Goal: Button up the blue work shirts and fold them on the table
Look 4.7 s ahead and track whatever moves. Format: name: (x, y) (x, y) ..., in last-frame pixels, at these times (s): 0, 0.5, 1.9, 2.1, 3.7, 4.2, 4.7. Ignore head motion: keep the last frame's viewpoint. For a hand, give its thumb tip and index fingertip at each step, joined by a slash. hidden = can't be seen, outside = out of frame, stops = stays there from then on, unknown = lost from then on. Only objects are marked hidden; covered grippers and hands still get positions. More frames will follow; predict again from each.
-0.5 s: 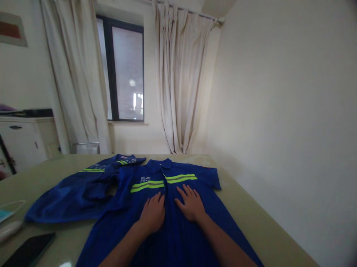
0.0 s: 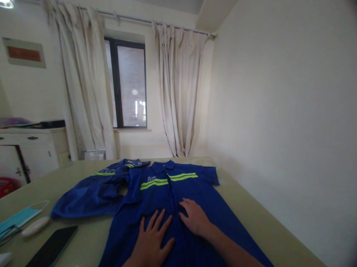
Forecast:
blue work shirt with reflective stripes: (172, 200) (174, 197) hidden (168, 226) hidden (153, 198) (122, 178)
left hand: (173, 237)/(173, 215) (167, 207)/(170, 205) unknown
right hand: (181, 213)/(179, 203) (186, 217)/(184, 211) unknown

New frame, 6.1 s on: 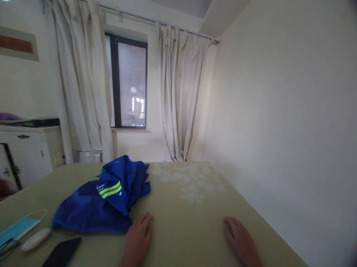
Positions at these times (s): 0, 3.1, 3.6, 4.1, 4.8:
blue work shirt with reflective stripes: (123, 185) (185, 206) (183, 201) (187, 215) (180, 196)
left hand: (148, 226)/(152, 217) (178, 238)/(178, 221) (154, 205)/(154, 206) unknown

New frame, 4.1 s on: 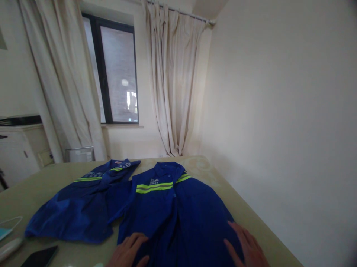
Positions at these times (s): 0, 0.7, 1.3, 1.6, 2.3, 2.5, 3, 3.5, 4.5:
blue work shirt with reflective stripes: (176, 214) (170, 193) (172, 194) (174, 195) (168, 193) stops
right hand: (226, 243)/(226, 224) (176, 203)/(178, 193) (184, 224)/(184, 211) (178, 246)/(180, 222) (189, 214)/(190, 202) (177, 229)/(175, 214) (179, 205)/(178, 208) (181, 208)/(181, 205) (178, 214)/(177, 210)

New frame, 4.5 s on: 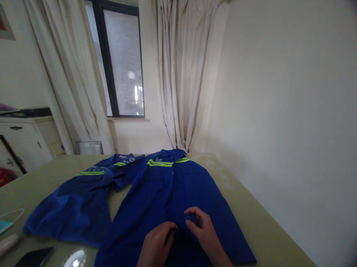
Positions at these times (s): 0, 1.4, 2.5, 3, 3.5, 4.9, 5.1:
blue work shirt with reflective stripes: (173, 193) (173, 192) (173, 192) (173, 193) (173, 193) (173, 196) (173, 201)
left hand: (170, 232)/(178, 229) (174, 230)/(181, 230) (176, 236)/(177, 239) (176, 234)/(177, 235) (176, 237)/(179, 232) (174, 238)/(179, 238) (167, 248)/(176, 250)
right hand: (186, 221)/(185, 215) (181, 231)/(179, 226) (181, 231)/(177, 234) (179, 239)/(178, 232) (181, 232)/(178, 231) (182, 233)/(179, 234) (186, 247)/(179, 246)

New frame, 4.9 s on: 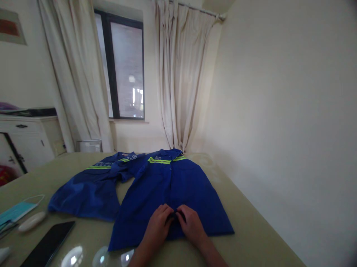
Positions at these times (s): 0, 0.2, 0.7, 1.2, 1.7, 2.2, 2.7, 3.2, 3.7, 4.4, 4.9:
left hand: (171, 217)/(175, 217) (166, 224)/(173, 226) (171, 238)/(175, 236) (168, 222)/(169, 226) (170, 208)/(173, 209) (179, 204)/(178, 201) (180, 204)/(181, 204) (179, 203)/(180, 208) (174, 203)/(174, 199) (171, 204)/(174, 199) (172, 203)/(177, 203)
right hand: (178, 213)/(176, 215) (181, 222)/(175, 222) (181, 219)/(178, 218) (178, 208)/(175, 201) (178, 200)/(177, 200) (176, 199)/(178, 201) (176, 200)/(178, 199) (178, 201)/(176, 197) (184, 201)/(178, 203) (180, 202)/(178, 203) (179, 204)/(175, 203)

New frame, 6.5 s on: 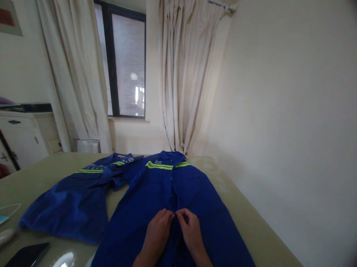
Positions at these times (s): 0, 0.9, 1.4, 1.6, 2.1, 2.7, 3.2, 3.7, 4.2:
blue work shirt with reflective stripes: (174, 203) (174, 222) (174, 215) (175, 215) (176, 215) stops
left hand: (170, 215)/(174, 218) (166, 237)/(171, 229) (172, 217)/(175, 217) (172, 218)/(176, 220) (172, 217)/(178, 220) (174, 216)/(180, 221) (173, 216)/(179, 220) (172, 218)/(178, 219) (173, 217)/(180, 213)
right hand: (178, 212)/(175, 216) (180, 219)/(177, 219) (180, 212)/(178, 214) (182, 218)/(180, 218) (181, 219)/(177, 221) (180, 216)/(178, 221) stops

